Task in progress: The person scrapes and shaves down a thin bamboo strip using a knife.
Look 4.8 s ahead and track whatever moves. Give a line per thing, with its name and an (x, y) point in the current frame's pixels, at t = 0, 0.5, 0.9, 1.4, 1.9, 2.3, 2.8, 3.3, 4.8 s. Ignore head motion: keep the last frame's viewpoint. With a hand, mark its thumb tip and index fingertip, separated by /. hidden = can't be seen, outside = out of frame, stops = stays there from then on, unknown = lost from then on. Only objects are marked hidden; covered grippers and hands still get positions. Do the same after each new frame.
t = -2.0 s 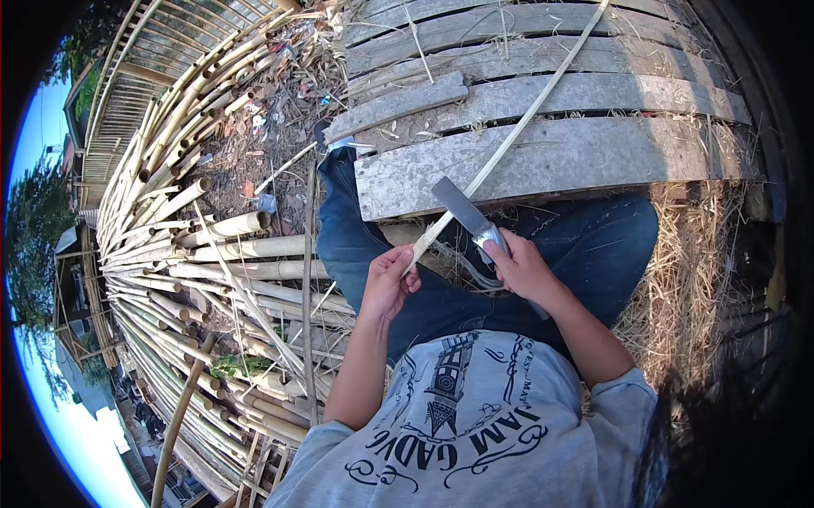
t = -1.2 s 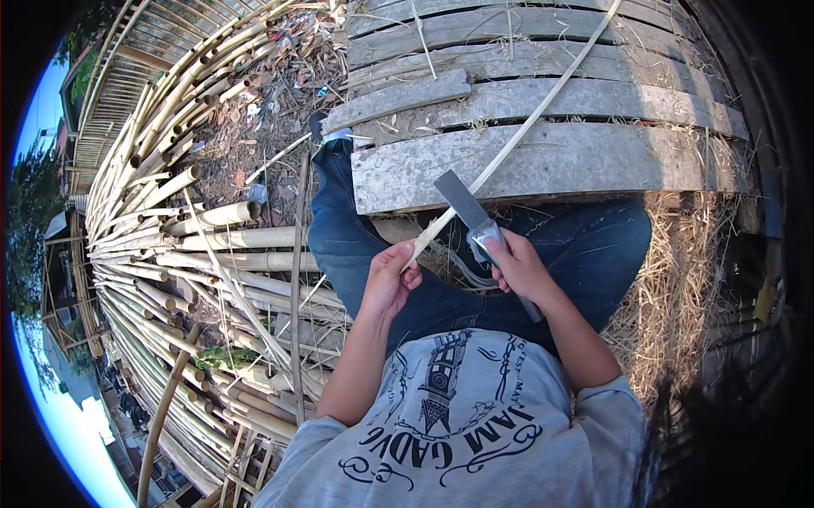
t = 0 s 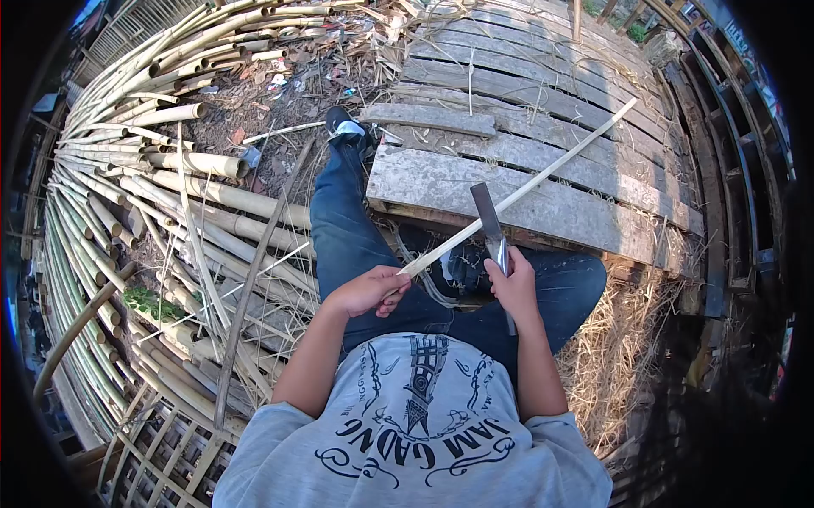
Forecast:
thin bamboo strip: (529, 185) (501, 188) (485, 183) (487, 189) (485, 195) (487, 193) (487, 191) (489, 191) (503, 184)
metal-handled knife: (497, 249) (516, 229) (508, 215) (505, 216) (496, 227) (477, 229) (478, 229) (485, 230) (486, 229)
left hand: (411, 275)/(401, 292) (388, 274)/(379, 280) (359, 267)/(348, 270) (350, 275)/(344, 272) (350, 276)/(344, 272) (352, 269)/(345, 268) (355, 268)/(347, 267) (360, 262)/(351, 265) (368, 256)/(359, 258)
right hand: (488, 260)/(494, 262) (509, 229)/(508, 240) (501, 216)/(502, 226) (497, 215)/(500, 225) (487, 224)/(489, 231) (470, 230)/(475, 239) (470, 229)/(474, 238) (477, 229)/(478, 240) (477, 227)/(477, 237)

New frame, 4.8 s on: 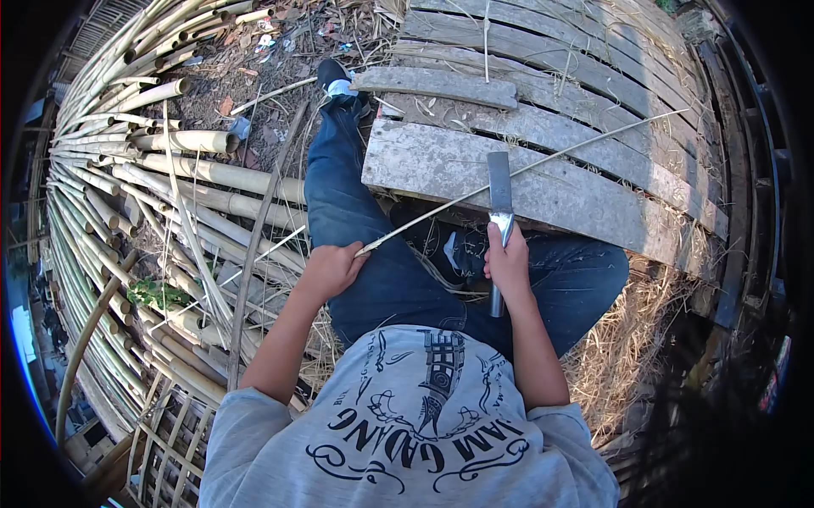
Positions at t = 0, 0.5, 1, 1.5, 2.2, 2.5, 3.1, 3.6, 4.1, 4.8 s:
thin bamboo strip: (524, 170) (529, 165) (529, 165) (528, 166) (532, 159) (535, 156) (537, 151) stops
metal-handled knife: (501, 225) (480, 233) (471, 235) (487, 232) (462, 247) (466, 240) (461, 241) (460, 242) (466, 248) (465, 251)
left hand: (366, 253)/(357, 255) (370, 252)/(360, 254) (369, 255)/(359, 257) (384, 252)/(373, 254) (388, 254)/(377, 257) (389, 250)/(377, 255) (398, 248)/(389, 254) (404, 247)/(393, 253) (409, 247)/(399, 252) (412, 243)/(405, 245)
right hand: (491, 224)/(491, 232) (474, 232)/(475, 235) (467, 237)/(471, 242) (478, 234)/(480, 237) (454, 252)/(464, 243) (467, 237)/(467, 238) (460, 241)/(457, 242) (461, 242)/(451, 249) (464, 249)/(456, 254) (465, 252)/(456, 262)

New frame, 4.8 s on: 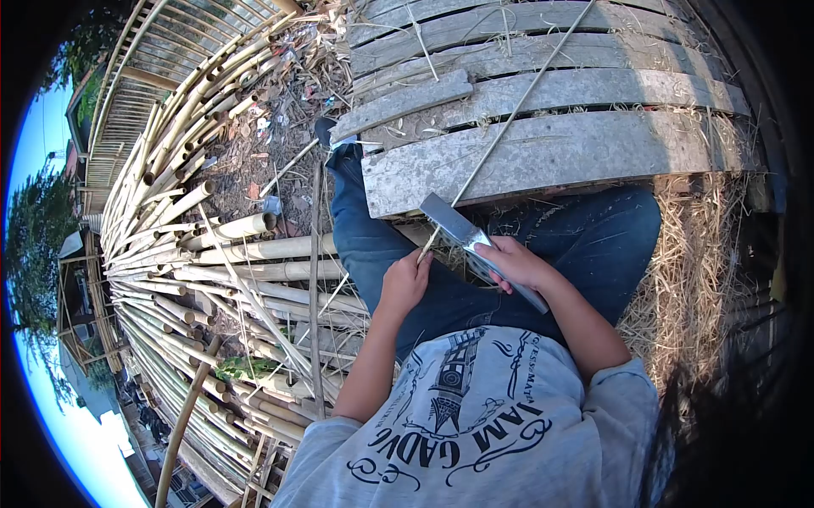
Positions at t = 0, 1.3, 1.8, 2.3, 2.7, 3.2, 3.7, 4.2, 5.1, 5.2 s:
thin bamboo strip: (511, 118) (514, 119) (513, 120) (513, 127) (521, 126) (520, 125) (517, 127) (515, 131) stops
metal-handled knife: (478, 245) (481, 249) (488, 246) (495, 238) (494, 248) (484, 249) (485, 246) (487, 246) stops
left hand: (429, 255)/(427, 259) (433, 252)/(430, 257) (440, 250)/(436, 257) (445, 253)/(442, 260) (450, 259)/(447, 263) (445, 256)/(442, 259) stops
right hand: (477, 246)/(476, 258) (475, 253)/(486, 251) (479, 247)/(490, 244) (488, 241)/(494, 248) (487, 252)/(494, 256) (479, 252)/(484, 270) (482, 249)/(488, 268) (483, 245)/(487, 264) (483, 253)/(491, 258) (483, 254)/(489, 267)

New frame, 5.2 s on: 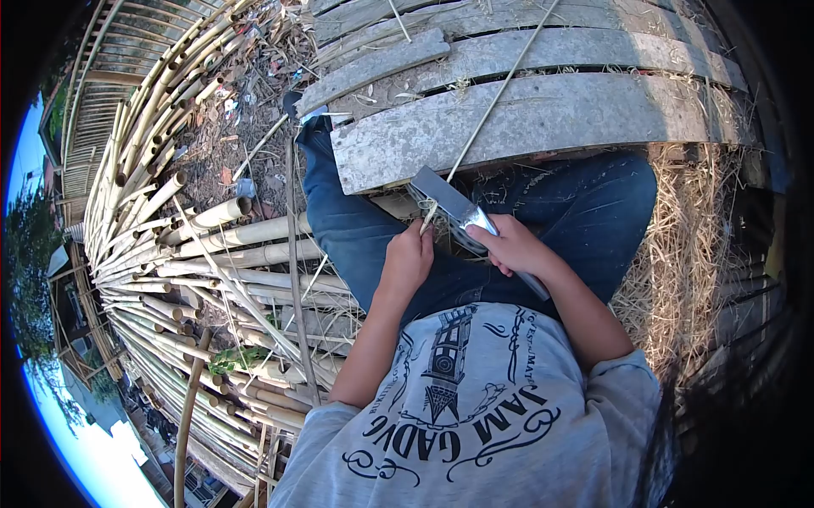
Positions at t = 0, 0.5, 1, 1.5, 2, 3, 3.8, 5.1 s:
thin bamboo strip: (499, 97) (499, 93) (500, 93) (502, 93) (503, 91) (501, 92) (505, 90) (518, 87)
metal-handled knife: (478, 224) (477, 225) (472, 226) (474, 227) (475, 224) (474, 231) (476, 228) (463, 238)
right hand: (469, 228)/(476, 242) (468, 228)/(476, 241) (463, 230)/(477, 247) (463, 231)/(473, 246) (467, 227)/(478, 251) (464, 235)/(488, 261) (464, 234)/(484, 260) (477, 253)/(474, 227)

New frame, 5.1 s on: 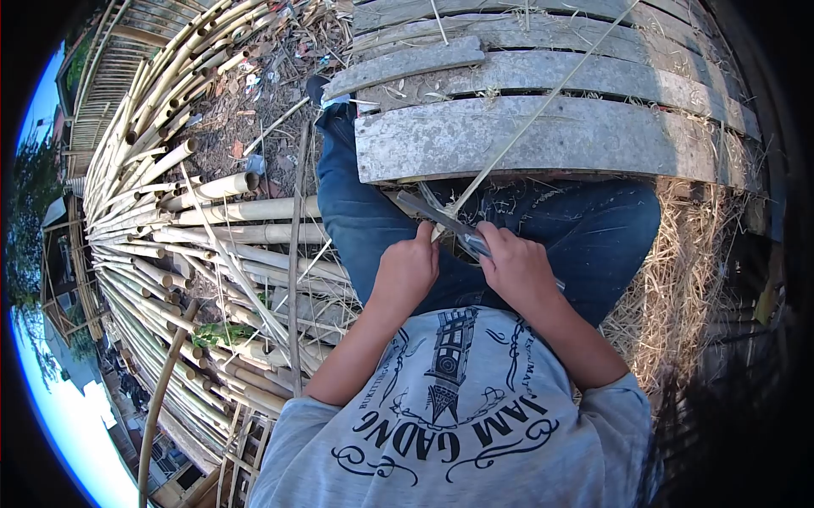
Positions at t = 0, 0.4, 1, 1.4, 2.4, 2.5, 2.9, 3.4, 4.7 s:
thin bamboo strip: (546, 104) (546, 108) (531, 116) (543, 131) (546, 140) (549, 137) (545, 138) (542, 142) (547, 133)
metal-handled knife: (474, 240) (534, 214) (572, 211) (514, 234) (565, 196) (519, 239) (500, 244) (522, 223) (505, 235)
left hand: (435, 239)/(426, 238) (431, 256)/(422, 255) (429, 257)/(420, 268) (448, 264)/(441, 273) (442, 266)/(433, 271) (448, 265)/(438, 271) (448, 261)/(438, 269) (448, 262)/(439, 269) (441, 263)/(433, 267)
right hand: (485, 256)/(486, 230) (542, 233)/(546, 210) (566, 222)/(577, 205) (526, 250)/(526, 226) (563, 221)/(573, 195) (528, 256)/(534, 225) (510, 262)/(518, 234) (532, 230)/(535, 205) (520, 250)/(527, 227)

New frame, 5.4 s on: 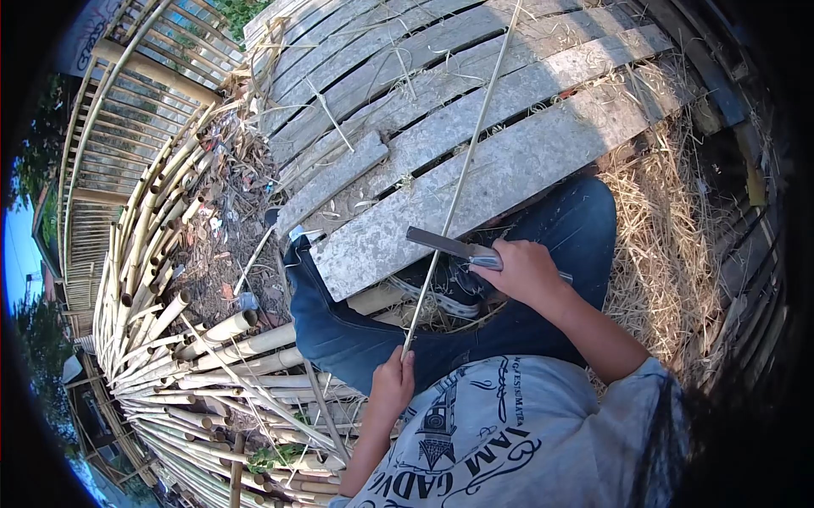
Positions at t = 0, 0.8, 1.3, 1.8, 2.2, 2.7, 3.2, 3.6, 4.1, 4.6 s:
thin bamboo strip: (468, 160) (471, 157) (473, 166) (473, 155) (462, 193) (473, 175) (468, 175) stops
metal-handled knife: (483, 258) (453, 309) (456, 313) (481, 269) (552, 192) (462, 290) (457, 298) (459, 295) (466, 287) (482, 270)
left hand: (410, 354)/(408, 360) (427, 353)/(424, 354) (426, 359)/(423, 360) (427, 359)/(424, 359) (415, 382)/(415, 381) (414, 380)/(414, 390) (399, 378)/(396, 385) stops
right hand: (479, 270)/(502, 263) (470, 317)/(475, 307) (475, 315)/(479, 307) (495, 275)/(500, 259) (563, 210)/(571, 206) (459, 307)/(476, 291) (444, 312)/(479, 294) (451, 313)/(481, 288) (459, 306)/(486, 278) (477, 292)/(500, 262)

